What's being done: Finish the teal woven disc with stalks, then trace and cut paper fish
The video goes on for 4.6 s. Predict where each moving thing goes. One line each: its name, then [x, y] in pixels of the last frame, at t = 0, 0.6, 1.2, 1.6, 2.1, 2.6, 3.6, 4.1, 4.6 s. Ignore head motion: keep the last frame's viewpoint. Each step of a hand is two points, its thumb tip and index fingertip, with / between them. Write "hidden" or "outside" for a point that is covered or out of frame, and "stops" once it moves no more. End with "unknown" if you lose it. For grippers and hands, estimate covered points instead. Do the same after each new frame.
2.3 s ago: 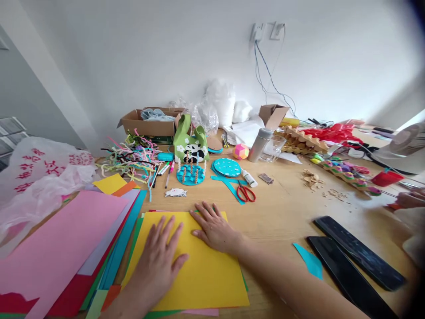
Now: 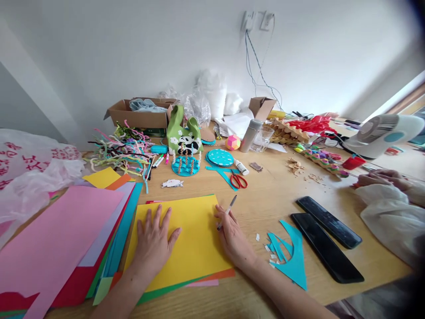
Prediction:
gray pen: [228, 210] [220, 209] [206, 182] [205, 183] [205, 184] [212, 181] [211, 181] [215, 180] [215, 180]
gray paper fish template: hidden hidden hidden hidden hidden [180, 180] [195, 192] stops
large yellow paper sheet: [179, 241] [180, 233] [188, 231] stops
left hand: [176, 229]/[169, 211] [190, 281]/[194, 238] [174, 182]/[173, 175] [173, 186]/[172, 179] [172, 186]/[170, 175] [178, 183]/[180, 171] [193, 188]/[192, 181] [196, 195]/[191, 194] [198, 195]/[193, 194]
right hand: [226, 230]/[214, 217] [219, 225]/[209, 219] [208, 189]/[204, 186] [206, 189]/[202, 187] [206, 190]/[202, 188] [207, 190]/[202, 185] [207, 190]/[204, 185] stops

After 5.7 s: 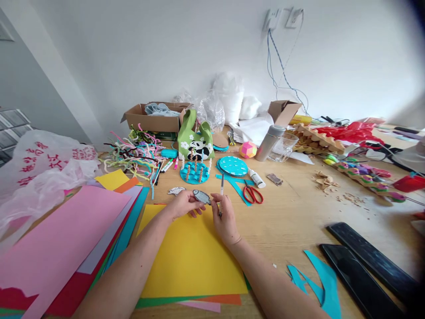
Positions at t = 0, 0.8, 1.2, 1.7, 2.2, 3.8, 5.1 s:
gray pen: [222, 192] [242, 191] [240, 188] [241, 191] [246, 188] hidden [242, 188]
gray paper fish template: [202, 197] [213, 212] [211, 213] [211, 214] [210, 213] [214, 212] [214, 210]
large yellow paper sheet: [189, 248] [189, 248] [189, 248] [187, 250] [183, 252] stops
left hand: [207, 203]/[204, 201] [206, 210]/[199, 215] [202, 211]/[199, 209] [205, 240]/[196, 211] [207, 229]/[204, 210] [224, 235]/[218, 220] [222, 234]/[219, 218]
right hand: [214, 203]/[211, 197] [231, 193]/[231, 192] [231, 193]/[230, 192] [233, 193]/[232, 191] [236, 191]/[235, 189] unknown

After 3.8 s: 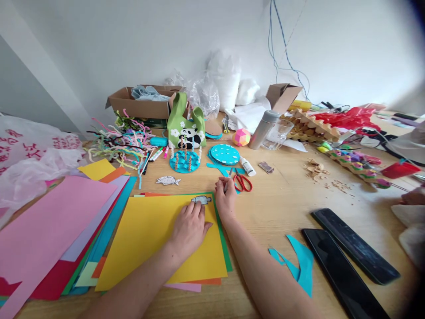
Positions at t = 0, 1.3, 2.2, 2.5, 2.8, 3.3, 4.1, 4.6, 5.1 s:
gray pen: hidden [230, 177] [223, 183] [223, 185] [217, 186] [226, 182] [227, 181] [209, 184] [207, 184]

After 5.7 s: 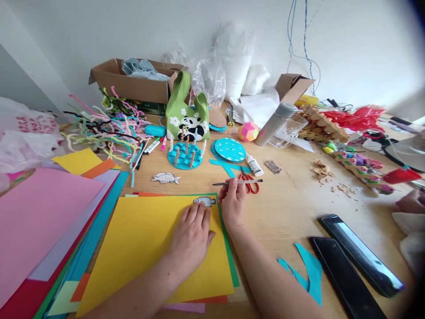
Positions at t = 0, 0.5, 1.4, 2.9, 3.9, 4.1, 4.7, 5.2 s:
gray pen: [238, 183] [211, 185] stops
right hand: [235, 178]/[228, 184] [204, 185]/[203, 193] [203, 186]/[201, 193] [203, 186]/[201, 193] [205, 185]/[203, 191] stops

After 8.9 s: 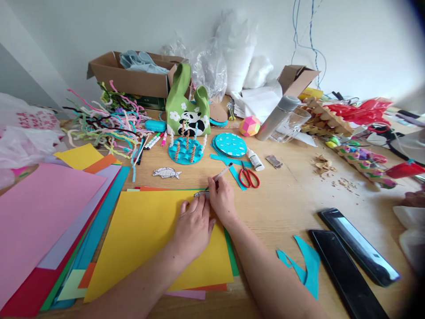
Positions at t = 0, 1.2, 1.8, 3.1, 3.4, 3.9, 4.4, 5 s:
gray pen: [218, 176] [221, 176] [220, 175] [225, 179] stops
right hand: [211, 179]/[211, 185] [214, 178]/[214, 185] [211, 180]/[211, 184] [215, 185]/[215, 187] stops

